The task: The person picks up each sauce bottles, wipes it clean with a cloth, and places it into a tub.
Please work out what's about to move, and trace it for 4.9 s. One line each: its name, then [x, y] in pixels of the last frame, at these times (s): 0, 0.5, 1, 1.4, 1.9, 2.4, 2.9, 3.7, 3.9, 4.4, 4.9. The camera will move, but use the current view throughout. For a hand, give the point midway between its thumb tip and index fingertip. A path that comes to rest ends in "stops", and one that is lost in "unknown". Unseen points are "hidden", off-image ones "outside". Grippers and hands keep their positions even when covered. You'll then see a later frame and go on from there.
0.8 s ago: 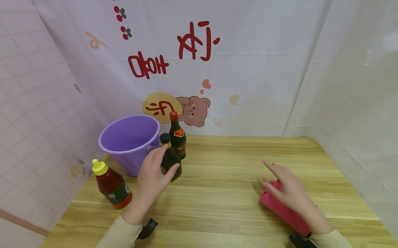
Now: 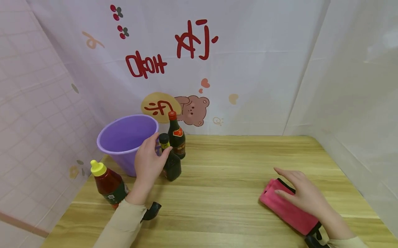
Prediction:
dark square sauce bottle with black cap: [170, 161] [171, 161] [172, 162] [182, 163] [203, 164] [214, 165] stops
pink cloth with black trim: [287, 208] [287, 208] [287, 208] [287, 208] [287, 208] [287, 208] [287, 208] [284, 204] [284, 204] [284, 203] [277, 194]
left hand: [165, 141] [166, 140] [166, 139] [178, 141] [202, 143] [216, 144] [221, 144] stops
right hand: [277, 182] [278, 191] [277, 193] [277, 193] [275, 195] [273, 198] [273, 199] [271, 204] [272, 201] [272, 198] [265, 187]

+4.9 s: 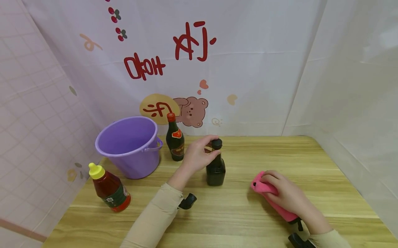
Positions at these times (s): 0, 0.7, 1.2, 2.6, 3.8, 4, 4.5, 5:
pink cloth with black trim: [274, 197] [255, 172] [241, 161] [241, 176] [240, 185] [243, 184] [240, 158] [238, 172]
right hand: [264, 188] [248, 162] [235, 153] [236, 171] [230, 184] [234, 180] [233, 153] [231, 166]

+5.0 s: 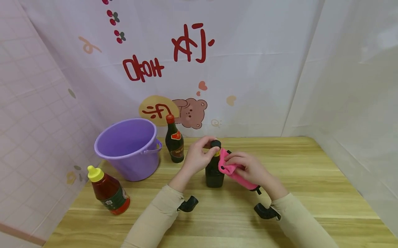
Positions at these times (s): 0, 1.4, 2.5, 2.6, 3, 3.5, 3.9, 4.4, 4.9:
pink cloth with black trim: [238, 173] [240, 187] [251, 177] [251, 177] [251, 176] [245, 164] [238, 159] [236, 166] [239, 175]
right hand: [230, 167] [231, 184] [243, 170] [244, 169] [244, 168] [239, 156] [232, 151] [232, 159] [235, 169]

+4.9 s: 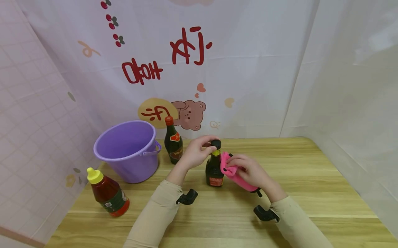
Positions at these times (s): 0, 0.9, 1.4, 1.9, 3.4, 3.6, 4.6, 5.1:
pink cloth with black trim: [238, 176] [239, 185] [239, 186] [246, 173] [236, 171] [237, 171] [240, 176] [241, 181]
right hand: [234, 169] [233, 180] [232, 182] [240, 167] [231, 164] [231, 166] [235, 170] [235, 175]

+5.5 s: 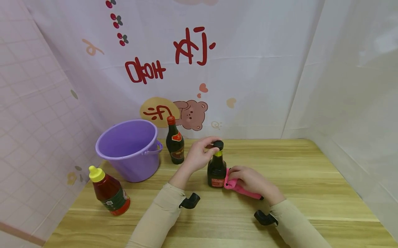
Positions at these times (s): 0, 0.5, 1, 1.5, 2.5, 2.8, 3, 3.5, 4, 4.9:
pink cloth with black trim: [240, 187] [241, 187] [251, 181] [250, 178] [246, 171] [244, 163] [241, 160] [236, 164] [237, 173] [238, 183]
right hand: [233, 182] [236, 182] [245, 174] [245, 170] [241, 165] [239, 157] [235, 153] [230, 157] [232, 166] [231, 180]

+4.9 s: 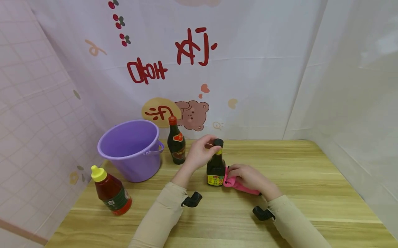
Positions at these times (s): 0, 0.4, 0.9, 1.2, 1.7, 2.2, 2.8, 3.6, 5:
pink cloth with black trim: [239, 184] [239, 184] [244, 174] [245, 161] [238, 157] [236, 164] [238, 172] [240, 176] [241, 186]
right hand: [232, 180] [232, 180] [238, 168] [239, 154] [232, 150] [231, 157] [232, 165] [234, 169] [235, 180]

